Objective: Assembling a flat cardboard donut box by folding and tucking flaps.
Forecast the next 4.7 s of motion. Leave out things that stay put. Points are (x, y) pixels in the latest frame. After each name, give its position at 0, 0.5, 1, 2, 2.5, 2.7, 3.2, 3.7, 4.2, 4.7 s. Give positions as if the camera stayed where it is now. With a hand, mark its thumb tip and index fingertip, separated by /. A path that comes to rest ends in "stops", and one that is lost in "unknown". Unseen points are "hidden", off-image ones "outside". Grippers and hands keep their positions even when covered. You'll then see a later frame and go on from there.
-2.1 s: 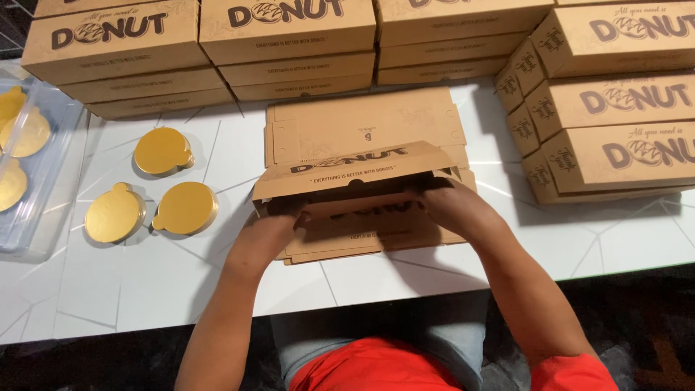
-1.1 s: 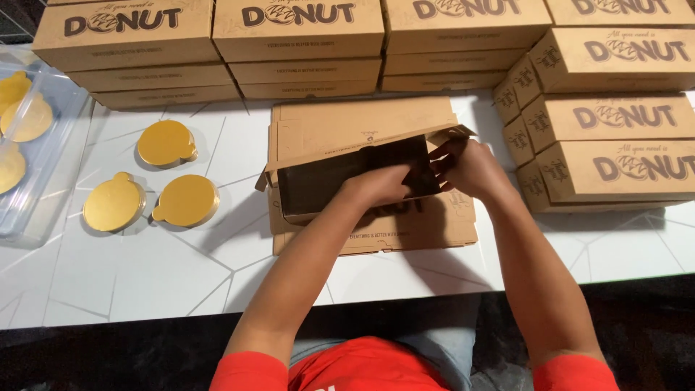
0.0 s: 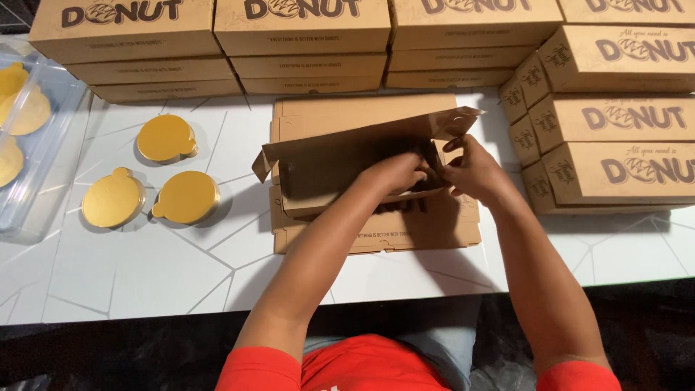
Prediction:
partly folded brown cardboard donut box: (358, 165) (362, 176) (362, 172) (360, 169) (362, 179) (362, 177) (361, 174) (360, 162) stops
left hand: (427, 176)/(426, 173) (424, 181)/(426, 181) (424, 182)/(426, 180) (437, 169)/(427, 162) (443, 166)/(429, 167) (444, 157)/(432, 164) (441, 165)/(436, 168) (448, 151)/(443, 151) (446, 161)/(441, 158) (445, 172)/(441, 165)
right hand: (443, 169)/(446, 150) (451, 169)/(453, 159) (446, 168)/(454, 156) (439, 171)/(450, 166) (445, 199)/(442, 194) (444, 193)/(443, 194) (444, 200)/(439, 193) (441, 200)/(437, 190) (433, 196)/(441, 198) (437, 199)/(440, 199)

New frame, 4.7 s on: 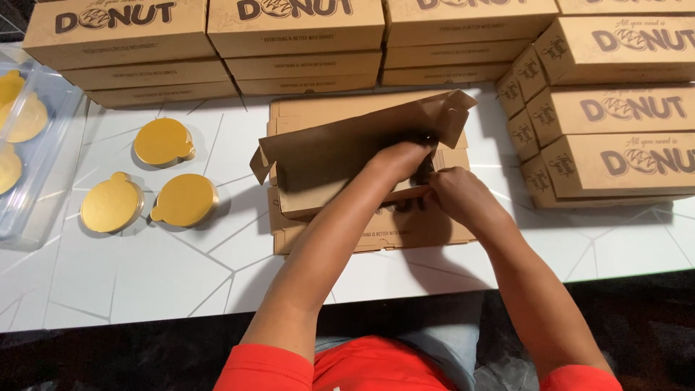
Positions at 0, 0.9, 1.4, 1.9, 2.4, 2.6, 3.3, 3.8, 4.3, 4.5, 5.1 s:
partly folded brown cardboard donut box: (354, 159) (354, 162) (357, 175) (360, 165) (362, 166) (362, 167) (363, 163) (373, 168) (373, 166) (372, 170) (364, 176)
left hand: (441, 166)/(436, 160) (433, 186)/(431, 174) (389, 203)/(389, 202) (313, 199)/(312, 193) (319, 185)/(292, 160) (288, 189)/(289, 194) (297, 183)/(292, 182) (313, 212)/(286, 217) (295, 186)/(305, 147) (294, 174)/(323, 157) (285, 183)/(303, 172)
right hand: (433, 194)/(437, 193) (433, 192)/(441, 197) (415, 178)/(424, 176) (418, 194)/(431, 192) (418, 176)/(426, 184) (415, 176)/(424, 180) (407, 188)/(420, 174) (441, 184)/(438, 156) (451, 156)/(470, 130) (438, 144)/(429, 123) (399, 151)/(380, 128)

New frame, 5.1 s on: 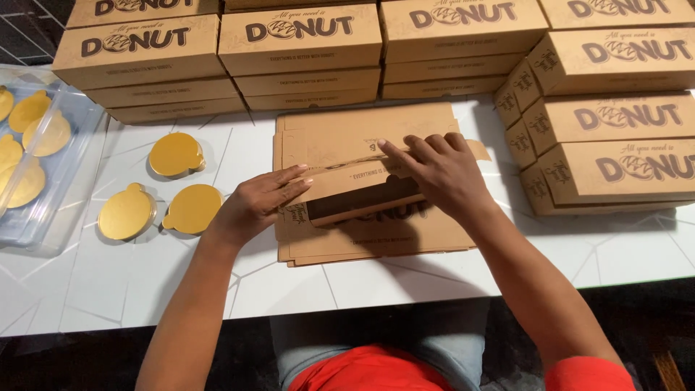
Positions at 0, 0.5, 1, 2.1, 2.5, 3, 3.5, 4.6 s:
partly folded brown cardboard donut box: (367, 187) (365, 183) (370, 192) (374, 194) (372, 198) (368, 182) (361, 180) (347, 187)
left hand: (292, 194)/(309, 184) (323, 203)/(317, 153) (328, 185)/(330, 191) (319, 198)/(325, 193) (318, 210)/(322, 202) (323, 210)/(325, 199) (323, 238)/(318, 228) (333, 212)/(352, 196)
right hand: (401, 163)/(382, 141) (392, 176)/(378, 155) (372, 184)/(375, 169) (435, 155)/(433, 152) (400, 160)/(405, 162) (376, 148)/(373, 155) (368, 154)/(373, 158) (404, 259)/(395, 241)

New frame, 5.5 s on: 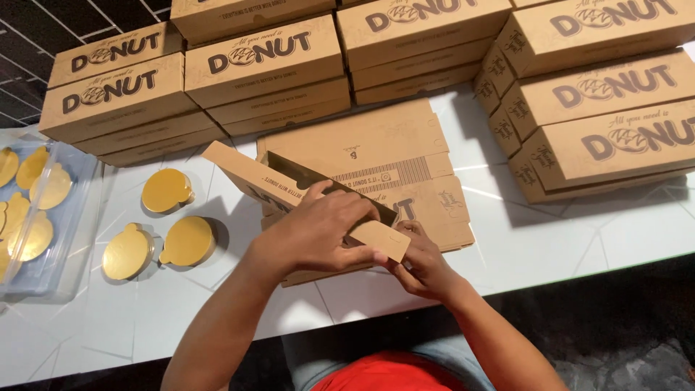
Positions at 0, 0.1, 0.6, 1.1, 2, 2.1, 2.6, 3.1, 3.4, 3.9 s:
left hand: (379, 257)/(375, 221) (393, 252)/(384, 227) (388, 225)/(376, 228) (391, 220)/(388, 209) (379, 244)/(389, 209) (384, 249)/(391, 214) (383, 254)/(368, 241) (373, 258)/(373, 234) (377, 263)/(375, 229) (366, 259)/(377, 227)
right hand: (385, 259)/(389, 265) (384, 259)/(388, 266) (380, 258)/(378, 261) (381, 252)/(376, 253) (391, 241)/(408, 204) (393, 244)/(397, 223) (392, 244)/(396, 237) (386, 257)/(387, 245) (386, 252)/(385, 238) (386, 252)/(395, 242)

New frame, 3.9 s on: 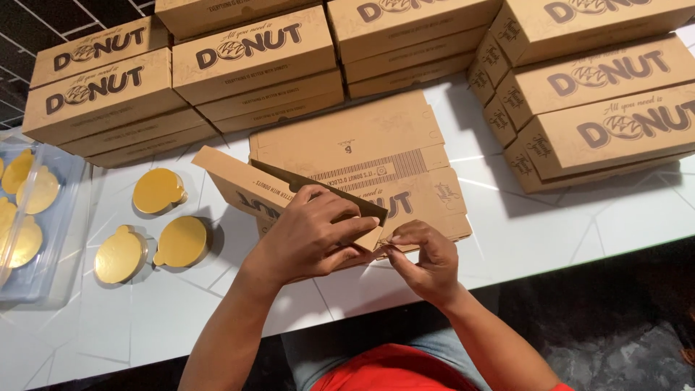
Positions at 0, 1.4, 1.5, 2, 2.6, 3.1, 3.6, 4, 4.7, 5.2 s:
left hand: (365, 257)/(375, 224) (359, 282)/(377, 247) (359, 283)/(377, 248) (359, 282)/(374, 249) (359, 283)/(371, 246) (357, 288)/(367, 251) (358, 294)/(370, 252) (356, 293)/(370, 251) (349, 286)/(368, 252) (361, 279)/(371, 246)
right hand: (385, 249)/(394, 239) (375, 263)/(387, 272) (376, 267)/(386, 273) (378, 261)/(383, 270) (378, 257)/(383, 267) (376, 260)/(382, 267) (377, 272)/(384, 276) (373, 266)/(384, 275) (370, 267)/(380, 277) (377, 260)/(378, 266)

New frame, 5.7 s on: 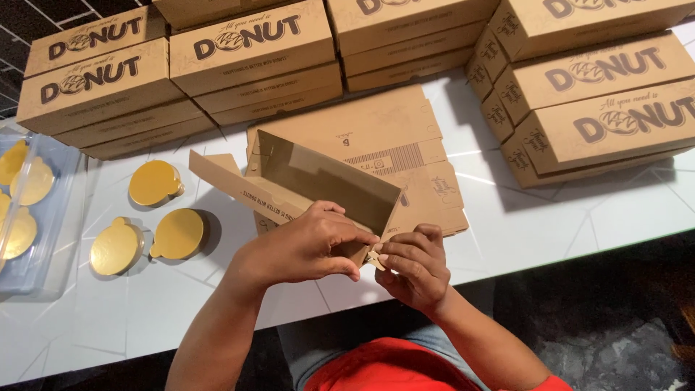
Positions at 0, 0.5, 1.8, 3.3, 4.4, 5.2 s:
partly folded brown cardboard donut box: (309, 195) (305, 194) (334, 173) (324, 179) (314, 177) (322, 171)
left hand: (366, 286)/(375, 245) (357, 286)/(369, 250) (369, 258)/(358, 241) (364, 257)/(363, 251) (366, 254)/(358, 228) (338, 240)/(352, 243)
right hand: (375, 257)/(380, 260) (376, 256)/(374, 260) (377, 250)/(374, 250) (361, 260)/(367, 264) (357, 253)/(360, 257) (374, 236)/(366, 246)

